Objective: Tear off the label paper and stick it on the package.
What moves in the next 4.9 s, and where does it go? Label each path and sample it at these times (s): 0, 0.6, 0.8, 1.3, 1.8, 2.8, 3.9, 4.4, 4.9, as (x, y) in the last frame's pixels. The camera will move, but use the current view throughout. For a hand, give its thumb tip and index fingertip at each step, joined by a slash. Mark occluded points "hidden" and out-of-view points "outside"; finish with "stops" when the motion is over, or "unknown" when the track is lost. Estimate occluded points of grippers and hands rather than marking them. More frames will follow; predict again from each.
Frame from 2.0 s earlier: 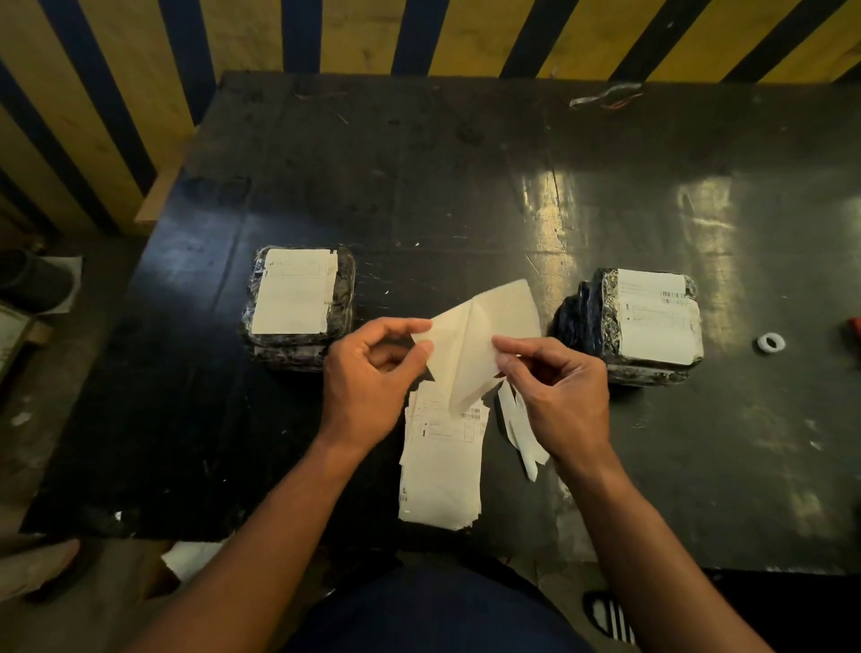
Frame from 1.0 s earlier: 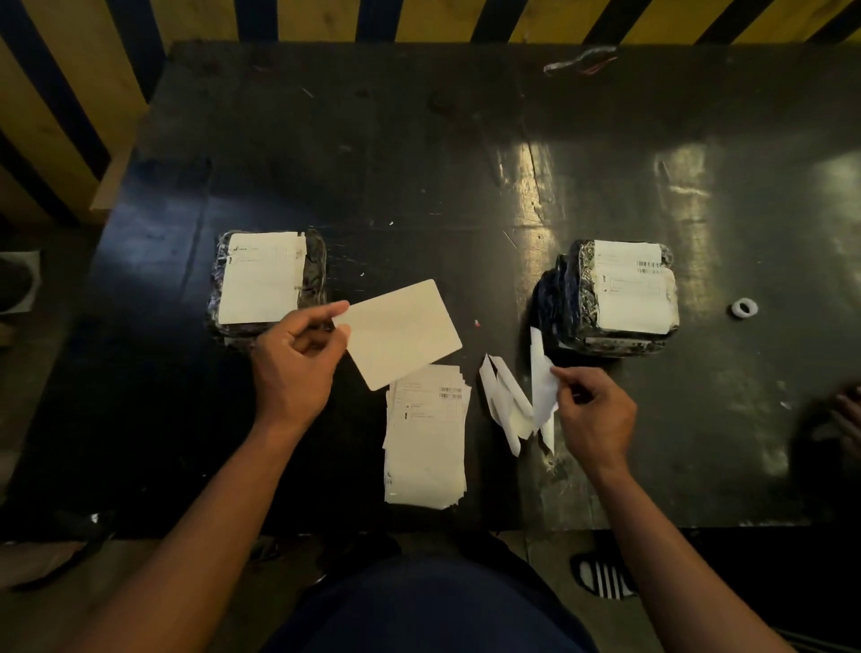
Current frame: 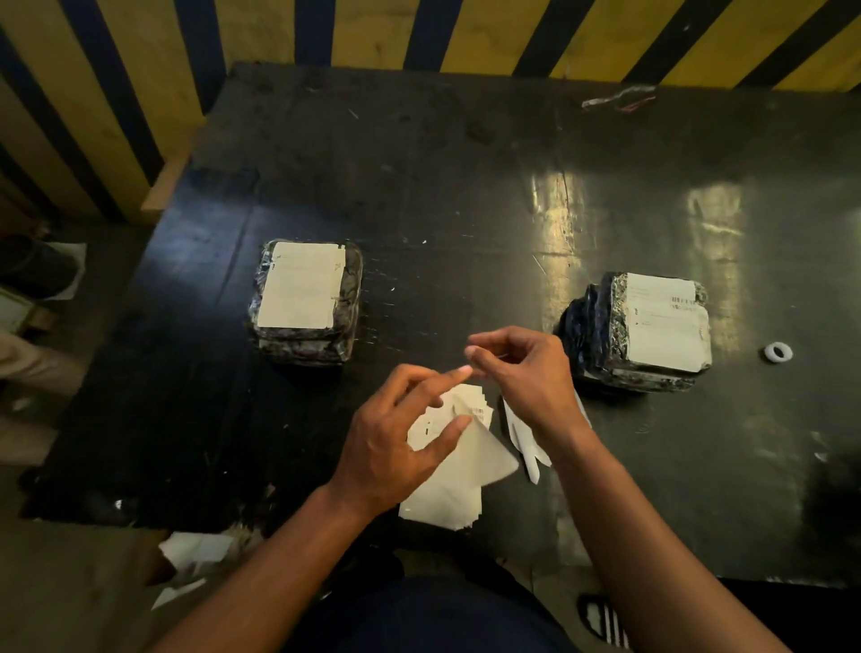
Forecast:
white shipping label with barcodes: (471, 444) (446, 386) (438, 387) (442, 349) (413, 340) (306, 316) (304, 284) stops
left hand: (465, 418)/(459, 363) (438, 403)/(441, 375) (446, 411)/(448, 380) (398, 361)/(388, 323) (380, 354)/(379, 319) (268, 322)/(265, 291) (275, 285)/(277, 258) (272, 288)/(275, 262) (282, 297)/(290, 262)
right hand: (473, 344)/(472, 340) (450, 344)/(450, 352) (457, 359)/(455, 356) (474, 346)/(470, 330) (456, 342)/(452, 321) (336, 319)/(338, 296) (323, 283)/(333, 265) (325, 288)/(338, 269) (308, 292)/(297, 244)

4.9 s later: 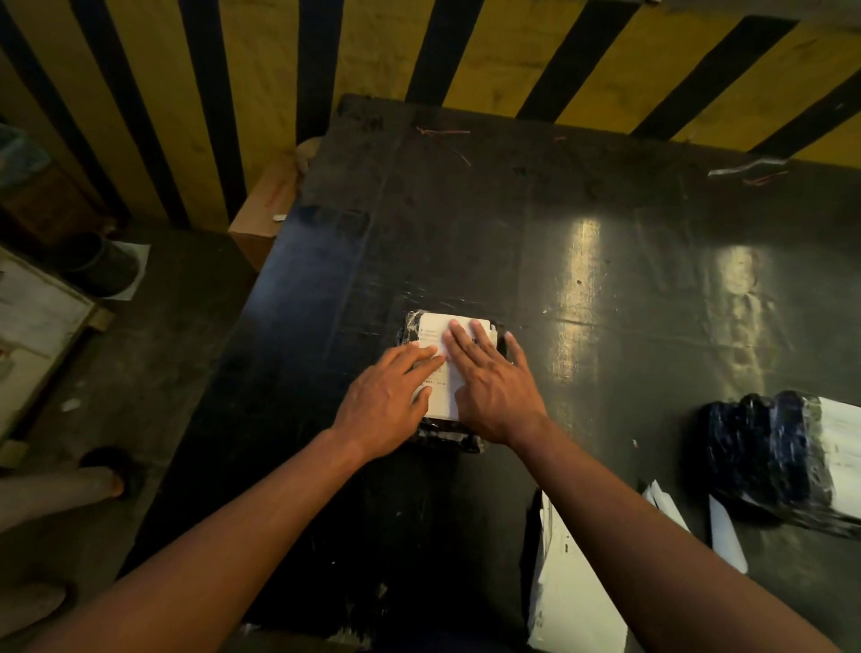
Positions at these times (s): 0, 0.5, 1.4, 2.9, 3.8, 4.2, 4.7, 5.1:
left hand: (432, 385)/(441, 345) (430, 387)/(440, 346) (436, 395)/(438, 348) (417, 457)/(422, 392) (442, 396)/(455, 349) (456, 382)/(462, 337) (426, 361)/(421, 314) (437, 404)/(424, 340)
right hand: (458, 381)/(450, 326) (469, 379)/(468, 330) (472, 419)/(460, 382) (467, 421)/(463, 385) (469, 417)/(464, 385) (468, 419)/(462, 384) (465, 420)/(462, 383) (473, 390)/(486, 343)

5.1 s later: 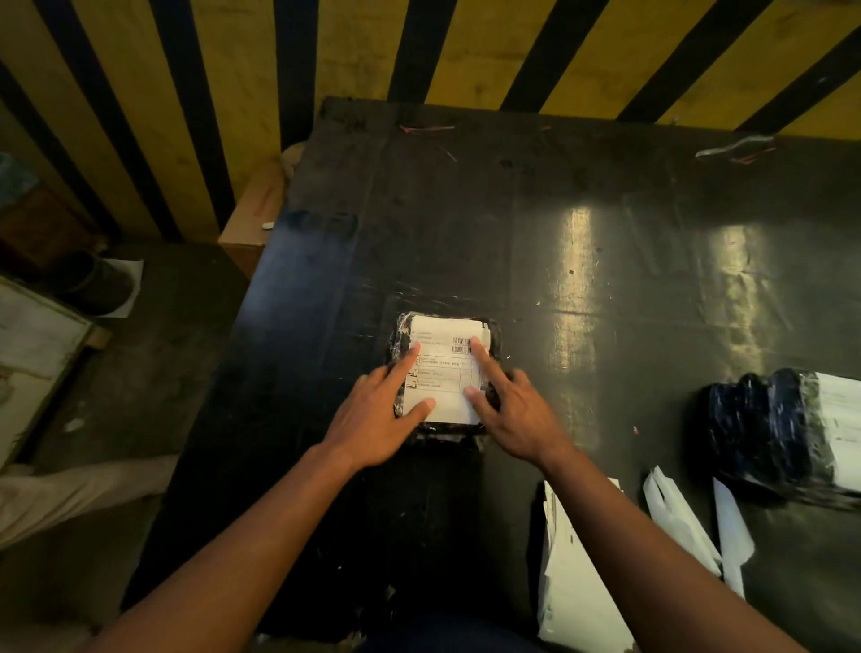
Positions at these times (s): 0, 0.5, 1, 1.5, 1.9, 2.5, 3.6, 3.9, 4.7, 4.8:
white shipping label with barcodes: (443, 369) (446, 369) (455, 351) (499, 329) (637, 374) (763, 414) outside stops
black plastic-wrapped package: (443, 372) (446, 371) (453, 358) (491, 334) (633, 375) (757, 415) outside stops
white shipping label with barcodes: (594, 522) (594, 522) (594, 522) (594, 522) (594, 522) (594, 522) (595, 532) (600, 535) (626, 540) (627, 536)
left hand: (432, 403)/(415, 340) (429, 394)/(408, 332) (428, 349)/(411, 312) (483, 326)/(467, 275) (558, 395)/(548, 328) (631, 441)/(629, 379) (563, 566)/(562, 514) (567, 571)/(564, 515) stops
right hand: (467, 387)/(478, 339) (463, 385)/(479, 333) (470, 355)/(476, 320) (498, 354)/(508, 315) (597, 387)/(620, 338) (685, 433)/(689, 385) (619, 554)/(638, 546) (627, 556)/(641, 543) (651, 545)/(654, 534) (659, 542)/(657, 528)

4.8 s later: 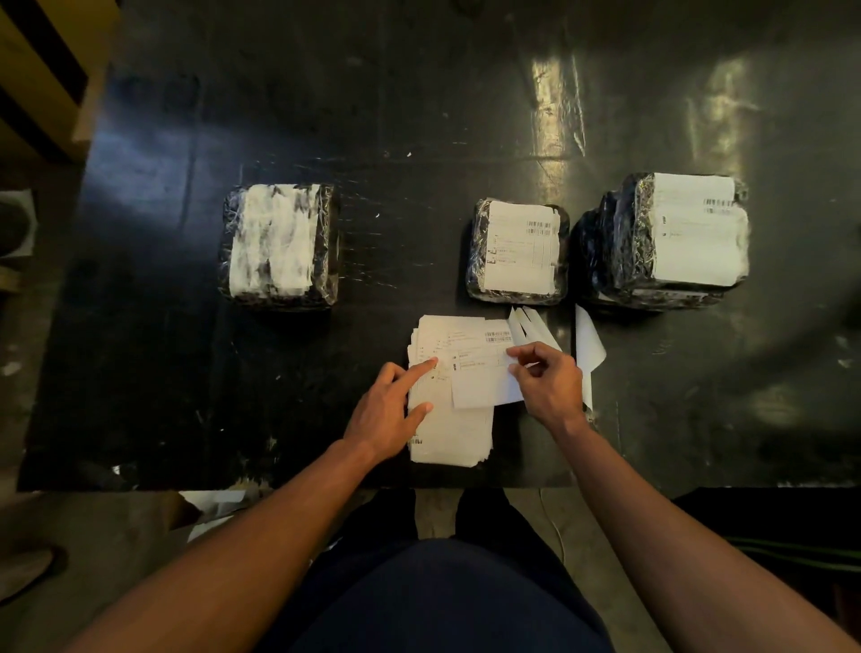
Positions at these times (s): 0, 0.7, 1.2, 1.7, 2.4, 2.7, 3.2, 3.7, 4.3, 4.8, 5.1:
white shipping label with barcodes: (484, 364) (445, 319) (418, 291) (419, 294) (482, 251) (512, 302) (490, 277) (460, 219) (399, 241) (375, 303) (411, 317)
white label backing paper: hidden hidden hidden hidden hidden hidden (506, 306) (493, 257) (523, 262) (598, 305) (540, 336)
left hand: (428, 404)/(428, 356) (427, 308)/(430, 258) (402, 293)/(399, 216) (406, 305)/(406, 223) (484, 262)/(463, 192) (493, 258)/(483, 204) (429, 230)/(439, 190) (438, 245)/(409, 177) (348, 248)/(324, 203) (357, 298)/(342, 252) (390, 311)/(381, 264)
right hand: (511, 364)/(511, 352) (496, 338)/(498, 289) (520, 242)/(515, 200) (530, 222)/(524, 199) (510, 225)/(522, 187) (497, 239)/(523, 194) (511, 230)/(507, 218) (479, 236)/(490, 195) (569, 262)/(602, 223) (603, 317)/(606, 280) (547, 357)/(539, 330)

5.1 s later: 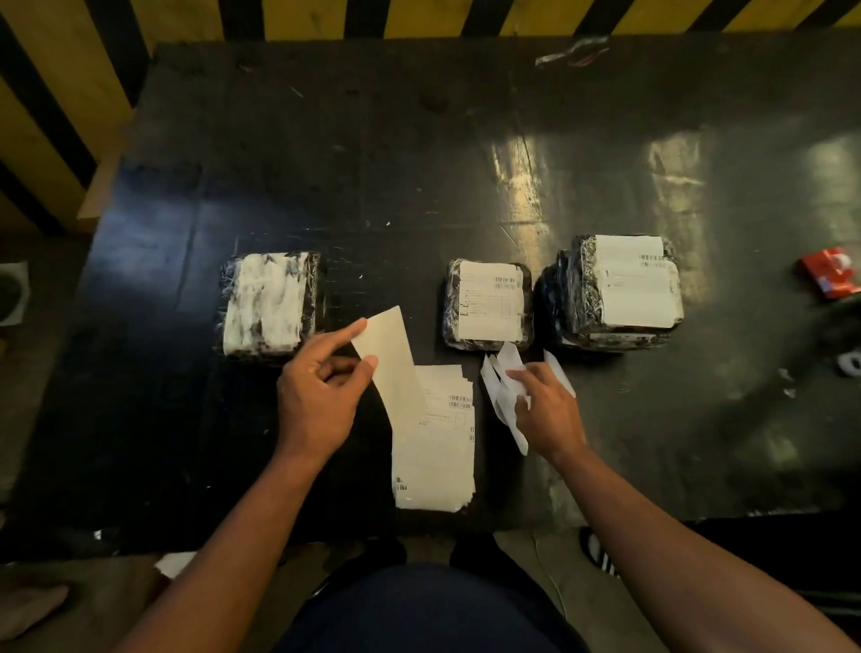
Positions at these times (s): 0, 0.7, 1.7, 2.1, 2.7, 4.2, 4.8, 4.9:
white shipping label with barcodes: (391, 366) (397, 345) (342, 344) (316, 349) (276, 303) stops
white label backing paper: (513, 380) (539, 386) stops
left hand: (371, 361)/(362, 319) (378, 348)/(364, 305) (289, 356)/(286, 329) (264, 358)/(261, 329) (232, 306)/(230, 278) (245, 325)/(245, 282) stops
right hand: (520, 399)/(511, 374) (377, 377)/(384, 338) (373, 319)/(369, 318) (332, 346)/(331, 317) (293, 294)/(294, 277) (262, 302)/(260, 267) (260, 296)/(267, 264) (263, 300)/(263, 272)

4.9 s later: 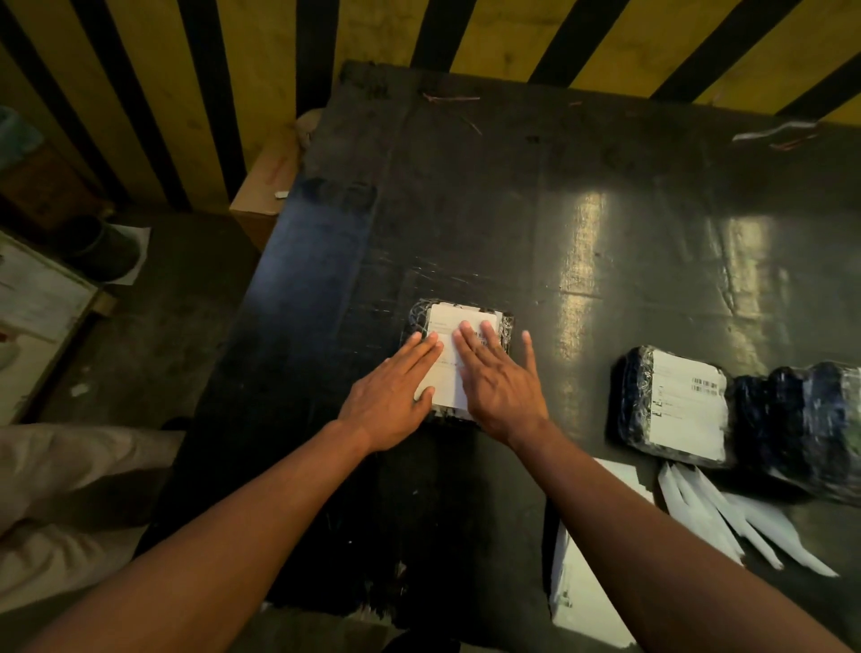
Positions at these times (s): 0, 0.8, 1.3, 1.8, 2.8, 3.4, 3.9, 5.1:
left hand: (434, 384)/(437, 334) (432, 387)/(438, 339) (432, 385)/(438, 338) (419, 451)/(423, 389) (460, 388)/(466, 339) (469, 358)/(471, 310) (441, 379)/(438, 329) (451, 371)/(437, 318)
right hand: (465, 362)/(459, 327) (487, 406)/(486, 368) (484, 450)/(482, 402) (478, 409)/(472, 369) (487, 414)/(473, 366) (481, 411)/(472, 365) (471, 411)/(469, 369) (466, 377)/(488, 328)

